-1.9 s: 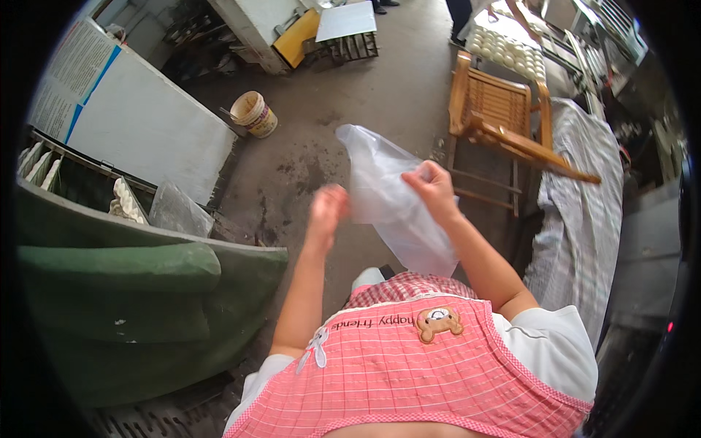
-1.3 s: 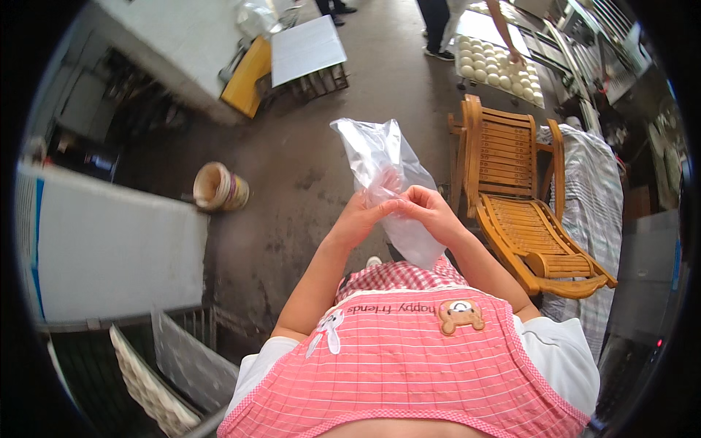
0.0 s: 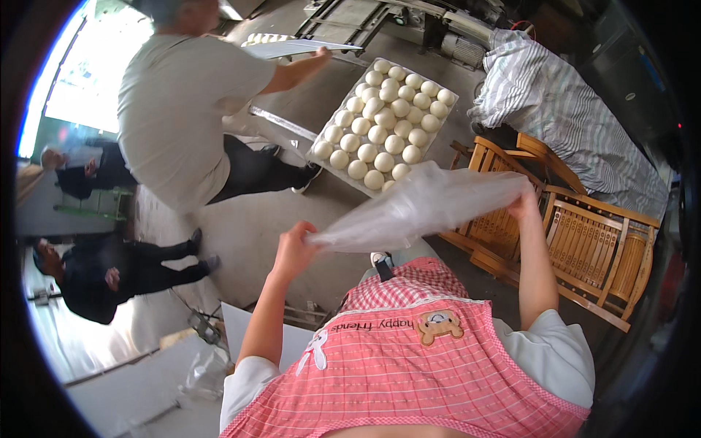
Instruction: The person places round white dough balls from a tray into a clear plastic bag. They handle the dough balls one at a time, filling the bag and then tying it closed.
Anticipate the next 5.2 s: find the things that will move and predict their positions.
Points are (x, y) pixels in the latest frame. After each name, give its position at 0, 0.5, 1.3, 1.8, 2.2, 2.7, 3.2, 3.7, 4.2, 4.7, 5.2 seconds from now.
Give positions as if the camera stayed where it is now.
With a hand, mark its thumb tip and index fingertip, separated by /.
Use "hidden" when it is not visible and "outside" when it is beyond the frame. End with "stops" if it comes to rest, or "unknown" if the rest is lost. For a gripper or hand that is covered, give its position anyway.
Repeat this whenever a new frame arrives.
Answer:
clear plastic bag: (418, 206) (381, 145) (368, 139) (367, 126) (361, 112) (361, 108) (363, 89) (363, 84) (369, 86) (383, 78) (382, 77)
round white dough ball: hidden (390, 84) (370, 81) (379, 60) (367, 128) hidden hidden hidden hidden hidden hidden
pair of white dough balls: hidden hidden hidden hidden (394, 119) (386, 121) (356, 123) hidden hidden hidden hidden
round white dough ball: (372, 107) (372, 107) (372, 107) (372, 107) (372, 107) (372, 107) (372, 107) (382, 105) (372, 125) hidden hidden
pair of white dough balls: (437, 92) (437, 92) (437, 92) (437, 92) (437, 92) (437, 92) (437, 92) (437, 92) (437, 92) (435, 93) (449, 84)
left hand: (315, 244)/(310, 230) (369, 161)/(364, 148) (338, 134)/(336, 136) (350, 115)/(349, 115) (339, 98)/(343, 103) (338, 96)/(339, 103) (348, 76)/(354, 84) (347, 69)/(352, 76) (346, 66)/(354, 73) (366, 65)/(374, 73) (364, 65)/(372, 73)
right hand: (526, 172)/(514, 175) (386, 126)/(381, 146) (379, 107)/(385, 97) (389, 83)/(394, 83) (371, 139)/(375, 155) (381, 119)/(391, 111) (361, 111)/(361, 118) (377, 95)/(382, 85) (375, 102)/(373, 106) (424, 91)/(440, 94) (444, 73)/(449, 84)

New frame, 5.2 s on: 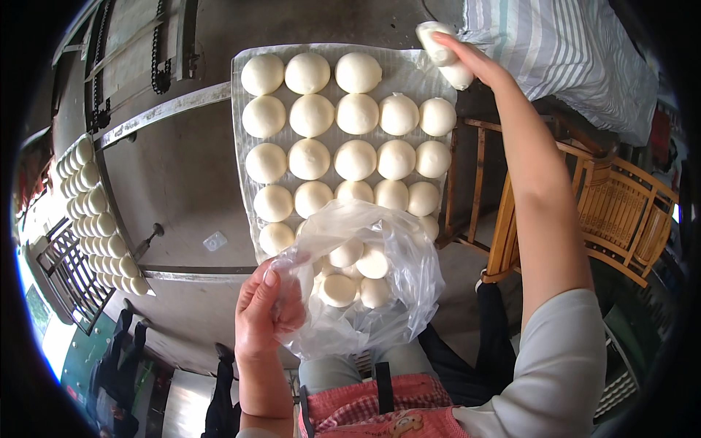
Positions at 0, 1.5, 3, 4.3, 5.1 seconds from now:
clear plastic bag: (356, 279) (249, 301) (273, 312) (314, 320) (329, 316)
pair of white dough balls: (358, 93) (358, 93) (358, 93) (356, 93) (416, 185)
left hand: (266, 269)/(302, 256) (231, 356)/(235, 328) (237, 387)/(238, 362) (228, 407)/(252, 373) (247, 406)/(261, 353)
right hand: (437, 38)/(436, 50) (249, 88)/(296, 56) (257, 127)/(297, 100) (373, 131)/(352, 96) (478, 158)/(416, 132)

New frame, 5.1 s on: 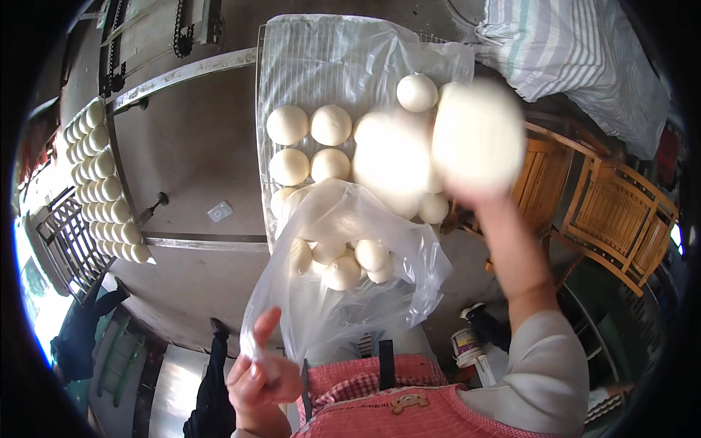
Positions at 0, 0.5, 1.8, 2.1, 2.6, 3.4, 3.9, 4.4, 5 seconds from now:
clear plastic bag: (350, 272) (369, 275) (348, 308) (339, 277) (353, 287) (279, 300) (263, 293) (308, 302) (273, 297)
pair of white dough balls: (430, 137) (430, 137) (430, 137) (428, 132) (485, 110) hidden hidden hidden hidden
pair of white dough balls: (309, 125) (309, 125) (309, 125) (309, 125) (309, 125) (314, 122) (337, 77) hidden hidden
pair of white dough balls: (310, 166) (310, 166) (310, 166) (310, 166) (310, 166) (310, 166) (310, 166) (310, 166) (330, 132)
left hand: (253, 368)/(273, 310) (267, 387)/(292, 347) (217, 400)/(254, 368) (212, 395)/(246, 367) (223, 401)/(255, 377) (224, 396)/(263, 371) (203, 375)/(242, 344) (266, 421)/(296, 408) (229, 406)/(270, 402)
right hand: (504, 126)/(448, 98) (415, 107)/(449, 90) (487, 210)/(479, 210) (398, 147)/(430, 120) (492, 89)/(481, 97) (287, 148)/(326, 105) (338, 64)/(325, 75) (307, 264)/(306, 247) (310, 112)/(329, 121)

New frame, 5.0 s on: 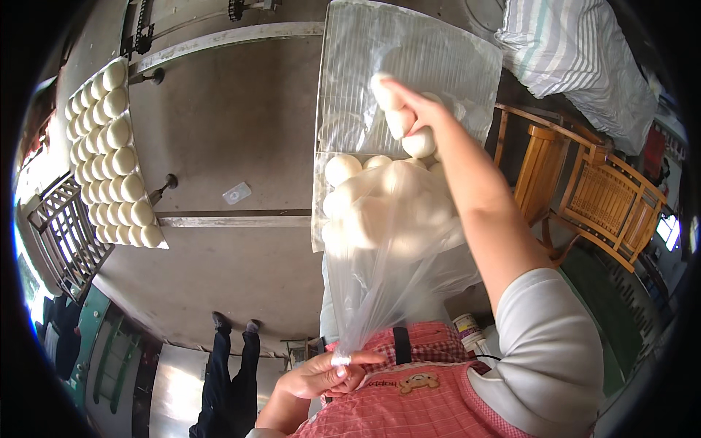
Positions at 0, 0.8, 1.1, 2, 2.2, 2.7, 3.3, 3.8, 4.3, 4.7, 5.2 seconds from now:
clear plastic bag: (389, 235) (540, 314) (602, 213) (509, 116) (486, 106) (539, 119) (485, 112) (507, 129) (486, 126) (490, 112) (494, 113)
pair of white dough balls: (421, 134) (421, 134) (420, 135) (419, 138) (439, 146) (428, 145) hidden hidden hidden hidden hidden
pair of white dough balls: (463, 150) (463, 150) (463, 150) (463, 150) (463, 150) (463, 150) (463, 157) (533, 160) hidden hidden hidden
pair of white dough balls: (464, 177) (464, 177) (464, 177) (464, 177) (464, 177) (464, 177) (464, 177) (464, 177) (454, 178) (509, 192) hidden
left hand: (343, 374)/(382, 357) outside outside (424, 146)/(486, 142) (397, 172)/(455, 175) (525, 197)/(477, 127) (471, 193)/(429, 126) (493, 200)/(460, 141) (464, 193)/(432, 129) (453, 200)/(420, 142) (473, 189)/(445, 112)
right hand: (386, 85)/(387, 97) (589, 247)/(609, 218) (627, 144)/(633, 107) (418, 155)/(420, 126) (437, 154)/(448, 129) (455, 146)/(457, 109) (449, 159)/(471, 150) (541, 178)/(524, 127) (437, 181)/(457, 176) (520, 201)/(511, 184) (547, 73)/(551, 64)

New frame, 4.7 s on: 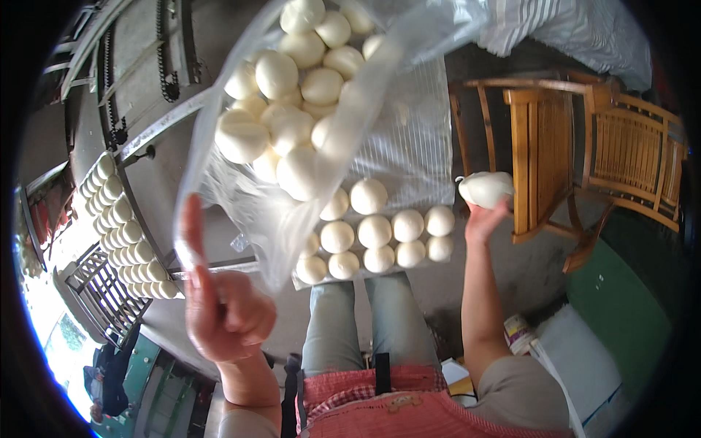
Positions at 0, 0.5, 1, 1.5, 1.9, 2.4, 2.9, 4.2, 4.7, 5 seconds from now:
clear plastic bag: (296, 115) (308, 112) (394, 137) (349, 161) (319, 191) (392, 179) (385, 155) (309, 195) (318, 188) (309, 190)
pair of white dough balls: (352, 199) (352, 199) (352, 199) (354, 214) (445, 217) hidden hidden hidden hidden hidden
pair of white dough balls: (424, 223) (424, 223) (424, 223) (424, 223) (424, 223) (424, 223) (436, 241) hidden hidden hidden
left hand: (186, 265)/(188, 204) (117, 268)/(139, 191) (142, 104)/(226, 37) (113, 176)/(166, 92) (146, 220)/(200, 144) (185, 246)/(220, 168) (157, 242)/(178, 165) (170, 255)/(197, 177) (169, 251)/(189, 173) (153, 243)/(178, 164)
right hand: (501, 198)/(490, 177) (456, 8)/outside (428, 234)/(422, 224) (335, 227)/(356, 206) (483, 232)/(462, 195) (440, 214)/(456, 193) (425, 250)/(444, 236) (347, 202)/(353, 202) (421, 185)/(424, 183) (433, 194)/(438, 190)

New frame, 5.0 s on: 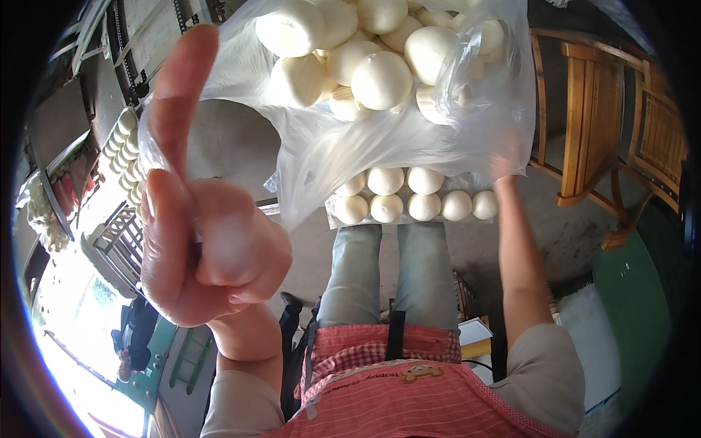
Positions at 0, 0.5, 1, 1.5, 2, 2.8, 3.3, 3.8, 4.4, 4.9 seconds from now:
clear plastic bag: (378, 88) (342, 98) (364, 94) (373, 67) (354, 56) (461, 90) (417, 99) (442, 111) (452, 114) (432, 97)
pair of white dough balls: (349, 183) (334, 188) (322, 192) (312, 196) (316, 218) hidden hidden hidden hidden hidden
pair of white dough balls: (405, 180) (405, 180) (405, 180) (405, 180) (405, 180) (405, 180) (413, 193) (538, 233) hidden hidden
pair of white dough balls: (471, 205) (471, 205) (471, 205) (471, 205) (471, 205) (471, 205) (471, 205) (471, 205) (471, 209) (488, 224)
left hand: (139, 165)/(188, 65) (136, 169)/(195, 66) (156, 183)/(206, 89) (116, 154)/(168, 50) (148, 183)/(210, 97) (141, 185)/(199, 67) (154, 208)/(183, 101) (217, 238)/(234, 131) (166, 195)/(200, 81) (157, 204)/(178, 99)
right hand: (487, 139)/(492, 135) (354, 195)/(336, 169) (298, 204)/(302, 179) (309, 212)/(309, 191) (321, 232)/(314, 204) (532, 186)/(513, 184) (385, 203)/(415, 189) (555, 251)/(546, 198) (449, 205)/(474, 200) (488, 232)/(501, 220)

